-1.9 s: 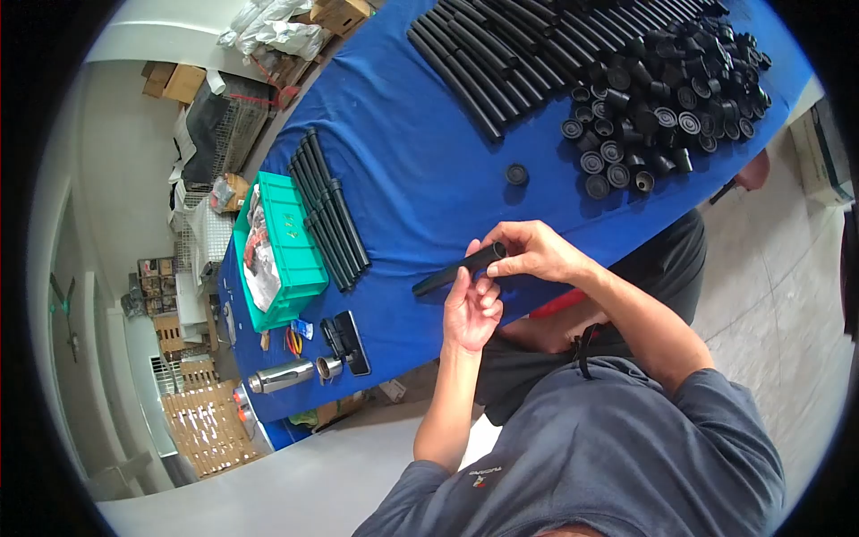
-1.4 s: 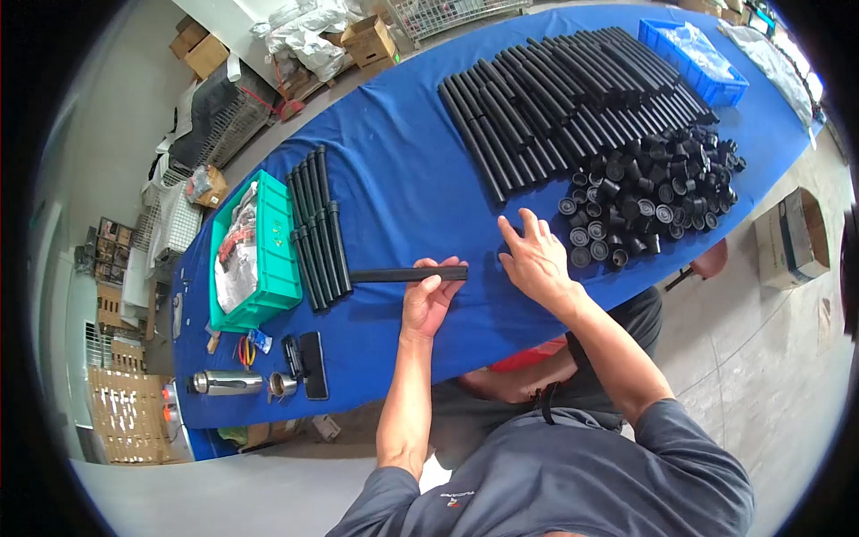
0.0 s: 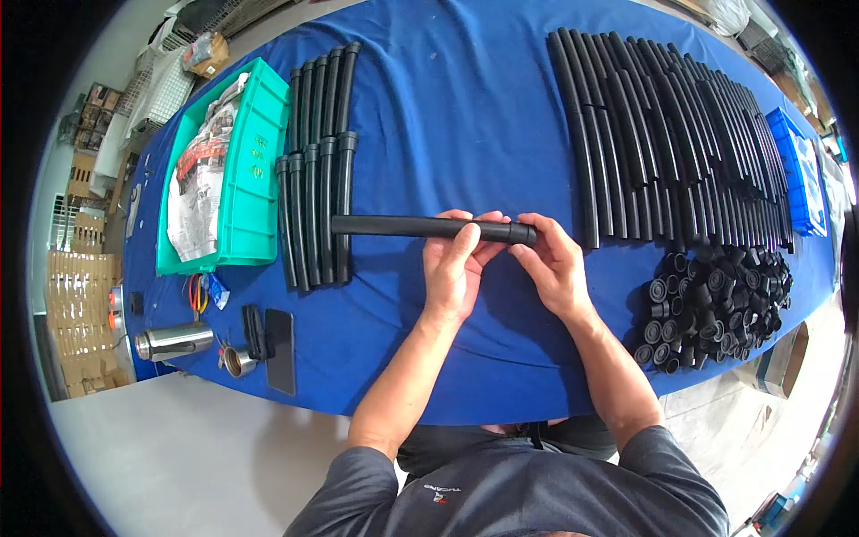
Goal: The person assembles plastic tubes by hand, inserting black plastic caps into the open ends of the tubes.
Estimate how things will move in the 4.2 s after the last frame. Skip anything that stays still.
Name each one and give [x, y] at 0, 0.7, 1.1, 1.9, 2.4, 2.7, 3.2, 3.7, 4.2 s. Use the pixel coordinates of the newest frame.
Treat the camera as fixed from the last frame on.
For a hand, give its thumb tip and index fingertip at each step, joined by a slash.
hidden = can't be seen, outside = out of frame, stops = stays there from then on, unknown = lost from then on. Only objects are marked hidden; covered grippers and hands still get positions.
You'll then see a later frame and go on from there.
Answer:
black plastic tube: [429, 227] [431, 223] [432, 224] [454, 220] [463, 224] [461, 222] [462, 217] [456, 219] [456, 225]
black plastic cap: [523, 234] [522, 238] [522, 240] [535, 255] [538, 261] [535, 260] [532, 258] [534, 255] [532, 264]
left hand: [470, 224]/[470, 211] [469, 222]/[472, 216] [469, 223]/[471, 217] [459, 213]/[461, 195] [460, 217]/[464, 208] [459, 219]/[465, 211] [457, 211]/[458, 201] [458, 215]/[455, 202] [451, 214]/[452, 203]
right hand: [516, 246]/[521, 219] [513, 250]/[520, 222] [514, 252]/[520, 225] [507, 261]/[521, 235] [507, 263]/[514, 239] [507, 265]/[520, 240] [507, 262]/[521, 235] [507, 259]/[517, 239] [504, 265]/[505, 246]

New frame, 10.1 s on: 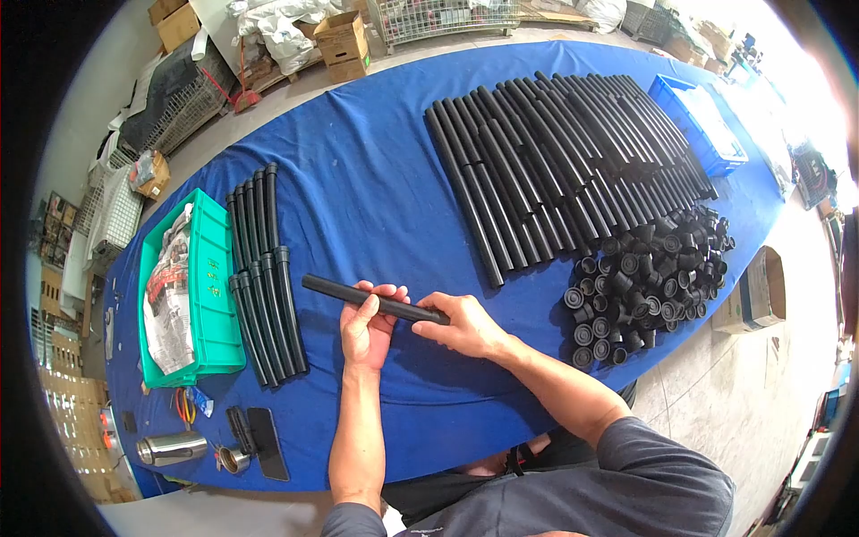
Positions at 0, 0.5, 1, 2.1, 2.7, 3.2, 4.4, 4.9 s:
black plastic tube: [376, 301] [374, 302] [372, 303] [283, 207] [277, 193] [282, 187] [288, 199] [288, 199]
black plastic cap: [442, 318] [440, 317] [440, 320] [296, 157] [278, 161] [284, 161] stops
left hand: [373, 298]/[370, 283] [374, 301]/[369, 282] [374, 304]/[366, 284] [289, 247]/[273, 244] [288, 200]/[280, 180] [298, 201]/[282, 180] [533, 182]/[495, 138] [517, 174]/[486, 132]
right hand: [420, 329]/[419, 307] [419, 328]/[417, 305] [418, 330]/[415, 309] [410, 338]/[407, 297] [415, 333]/[410, 308] [413, 333]/[411, 315] [410, 347]/[398, 319] [411, 341]/[404, 318]

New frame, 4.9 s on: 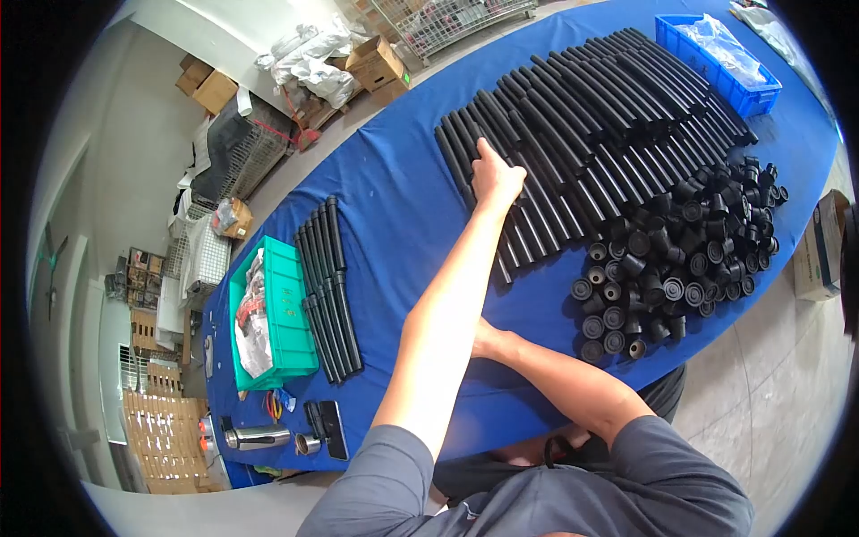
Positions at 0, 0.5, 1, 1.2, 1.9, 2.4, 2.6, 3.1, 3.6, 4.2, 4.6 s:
pair of black plastic tubes: [494, 156] [439, 210] [453, 209] stops
black plastic tube: hidden hidden hidden hidden [514, 151] [460, 125] [412, 169] [438, 224] stops
black plastic tube: hidden hidden hidden hidden hidden hidden hidden hidden [534, 151] [517, 146] [405, 211]
left hand: [516, 171]/[477, 139] [456, 218]/[422, 192] [460, 210]/[433, 194] [455, 207]/[437, 198] [522, 150]/[511, 127] [441, 150]/[440, 133] [396, 207]/[394, 187] [447, 272]/[450, 249] [557, 199]/[541, 164] [518, 165]/[512, 143] [399, 240]/[395, 218]
right hand: [429, 340]/[424, 321] [431, 339]/[432, 326] [429, 338]/[432, 327] [429, 340]/[432, 327] [431, 335]/[421, 325] [430, 338]/[433, 329] [429, 340]/[433, 327] [432, 381]/[439, 366] [426, 365]/[416, 355] [425, 363]/[413, 350] [432, 368]/[439, 357]

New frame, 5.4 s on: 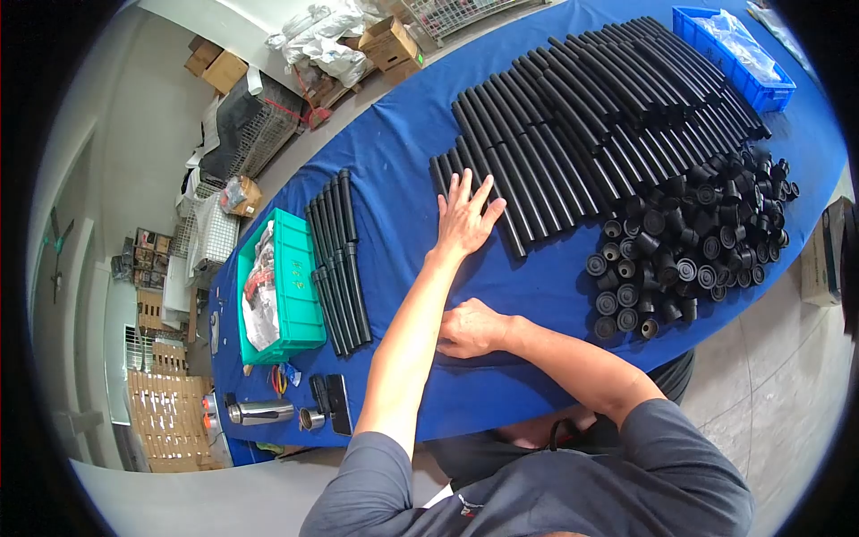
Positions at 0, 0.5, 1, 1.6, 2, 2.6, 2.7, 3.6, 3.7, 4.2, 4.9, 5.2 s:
pair of black plastic tubes: [468, 185] [463, 180] [455, 181] [452, 229] [451, 229] [451, 229] [451, 229] [443, 268] [440, 280] [463, 313] [482, 307] [482, 307]
black plastic tube: [450, 185] [441, 183] [435, 185] [433, 236] [431, 235] [431, 235] [431, 235] [413, 280] [410, 292] [424, 329] [441, 329] [441, 329]
black plastic tube: [440, 189] [431, 189] [426, 193] [424, 247] [424, 250] [424, 250] [424, 250] [414, 290] [410, 304] [427, 330] [449, 341] [449, 341]
pair of black plastic tubes: hidden hidden hidden [588, 124] [588, 124] [575, 109] [573, 106] [483, 244] [480, 270] [498, 306] [510, 296] [510, 296]
left hand: [500, 203]/[486, 179] [483, 200]/[472, 180] [474, 215]/[462, 186] [489, 264]/[475, 237] [493, 264]/[478, 236] [489, 264]/[477, 239] [483, 268]/[473, 244] [481, 298]/[469, 276] [479, 314]/[464, 290] [493, 345]/[482, 323] [425, 264]/[412, 253] [432, 263]/[419, 254]
right hand: [446, 347]/[451, 334] [444, 344]/[449, 332] [450, 350]/[455, 341] [629, 118]/[625, 134] [623, 117]/[615, 134] [613, 115]/[601, 117] [612, 114]/[600, 112] [555, 268]/[540, 266] [546, 296]/[533, 294] [539, 360]/[533, 340] [624, 153]/[614, 157] [621, 81]/[621, 104]

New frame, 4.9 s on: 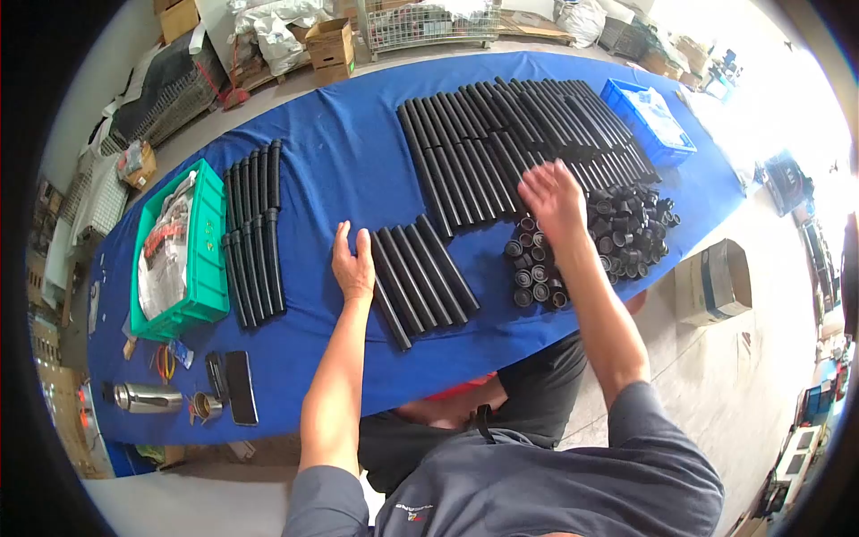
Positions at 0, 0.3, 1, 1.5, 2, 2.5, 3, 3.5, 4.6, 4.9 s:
black plastic tube: hidden hidden [519, 114] [497, 108] [358, 288] [338, 313] [360, 292] [375, 293] stops
black plastic tube: hidden hidden [530, 109] [508, 104] [366, 271] [363, 309] [462, 298] [474, 321] [385, 386] [404, 392]
left hand: [364, 231]/[347, 222] [371, 230]/[353, 225] [373, 232]/[358, 226] [348, 229]/[348, 227] [333, 278]/[339, 265] [336, 296]/[319, 280] [363, 293]/[348, 272] [359, 300]/[349, 281] [354, 383]/[369, 382] [362, 390]/[394, 383]
right hand: [557, 163]/[545, 166] [556, 119]/[546, 138] [550, 123]/[538, 126] [553, 125]/[542, 126] [434, 303]/[425, 302] [408, 355]/[392, 333] [542, 345]/[525, 329] [550, 354]/[535, 346] [428, 407]/[418, 361] [426, 407]/[414, 372]

